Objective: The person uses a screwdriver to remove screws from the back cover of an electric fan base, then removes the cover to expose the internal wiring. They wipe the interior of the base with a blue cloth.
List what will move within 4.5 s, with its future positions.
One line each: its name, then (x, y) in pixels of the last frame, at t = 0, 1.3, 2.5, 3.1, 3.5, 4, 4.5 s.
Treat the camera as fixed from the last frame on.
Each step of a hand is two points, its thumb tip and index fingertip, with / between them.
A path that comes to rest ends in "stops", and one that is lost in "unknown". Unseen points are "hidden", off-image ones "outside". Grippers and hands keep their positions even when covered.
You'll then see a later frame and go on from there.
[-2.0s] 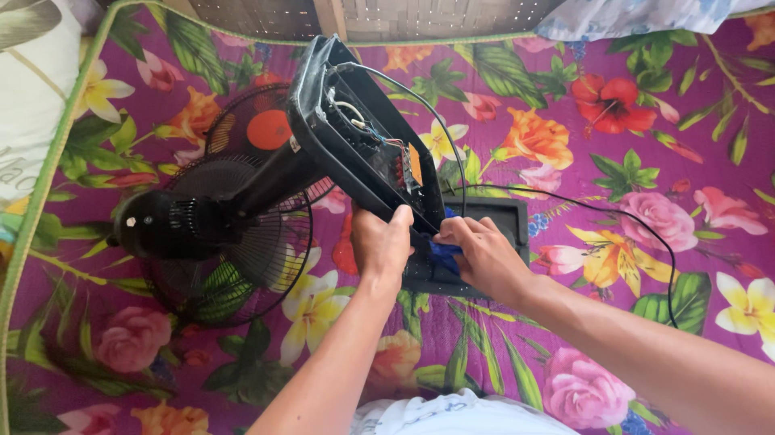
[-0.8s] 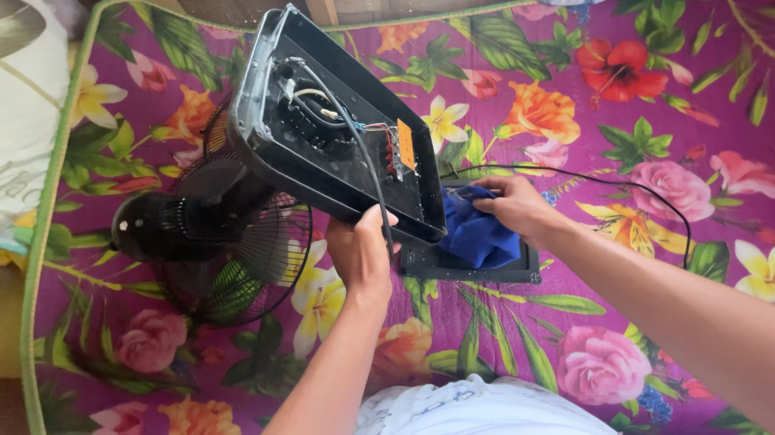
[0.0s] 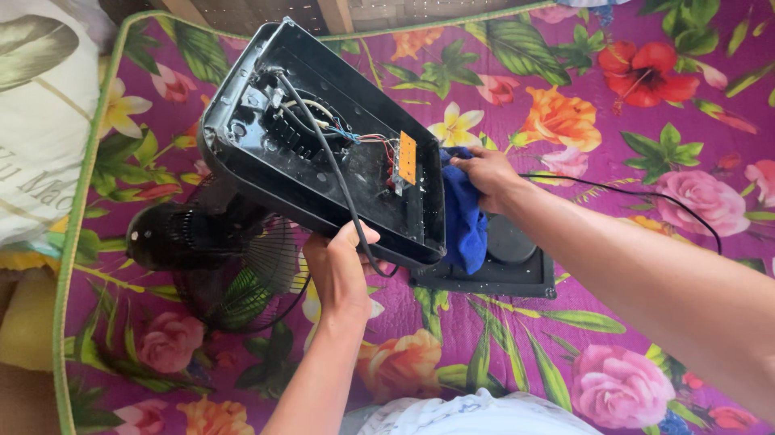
blue cloth: (463, 215) (468, 212) (487, 233) (482, 251) (482, 251) (482, 251) (480, 232)
left hand: (366, 228)/(368, 230) (371, 231)/(370, 231) (377, 233)/(370, 231) (379, 228)/(376, 228) (316, 234)/(282, 215) (429, 219)/(405, 216) (429, 229)/(409, 215)
right hand: (451, 160)/(444, 154) (449, 156)/(445, 149) (498, 209)/(503, 197) (446, 188)/(436, 202) (442, 189)/(430, 202) (439, 189)/(428, 203) (464, 242)/(449, 221)

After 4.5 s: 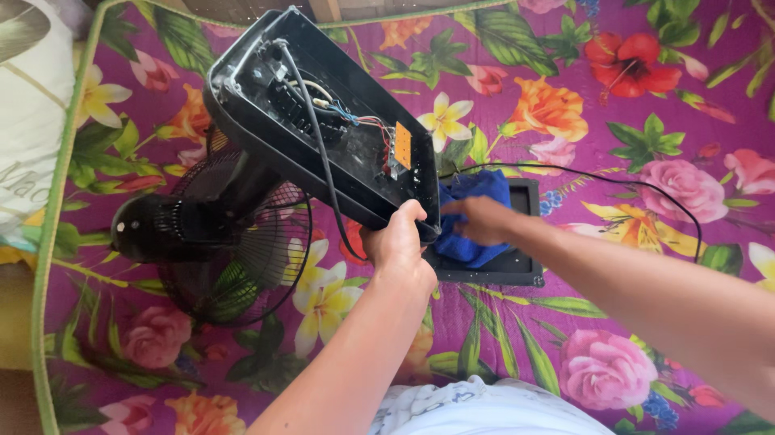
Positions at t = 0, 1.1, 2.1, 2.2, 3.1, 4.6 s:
black electric fan: (300, 147) (299, 140) (272, 123) (270, 120) (267, 117) (286, 149)
blue cloth: (473, 220) (489, 230) (482, 188) (484, 186) (474, 168) (472, 221)
left hand: (422, 213)/(402, 201) (419, 220)/(396, 204) (385, 198)/(372, 199) (383, 198)/(372, 203) (378, 194)/(366, 197) (404, 231)/(389, 217)
right hand: (458, 231)/(444, 211) (471, 202)/(478, 196) (432, 116)/(427, 113) (431, 112)/(424, 111) (416, 106)/(413, 99) (430, 178)/(443, 138)

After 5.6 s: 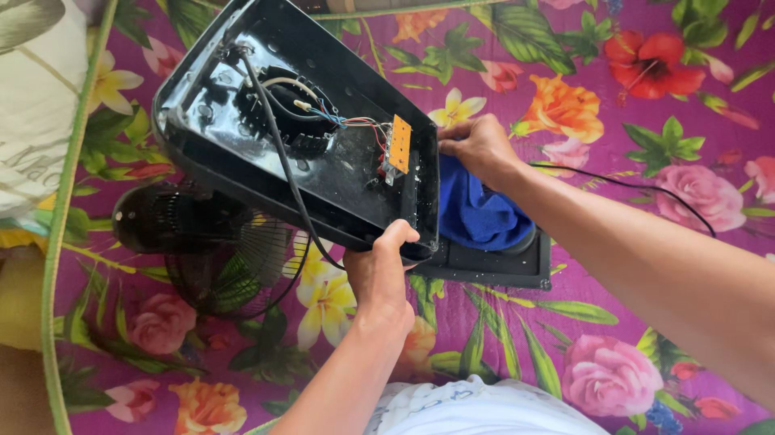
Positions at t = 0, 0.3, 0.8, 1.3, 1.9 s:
blue cloth: (480, 211) (472, 229) (471, 228) (474, 234) (473, 234)
left hand: (409, 228)/(396, 218) (405, 219)/(391, 207) (412, 219)/(400, 206) (411, 211)/(390, 195) (416, 195)/(395, 182)
right hand: (439, 149)/(438, 139) (431, 185)/(428, 175) (430, 185)/(428, 175) (433, 190)/(430, 177) (437, 193)/(428, 180)

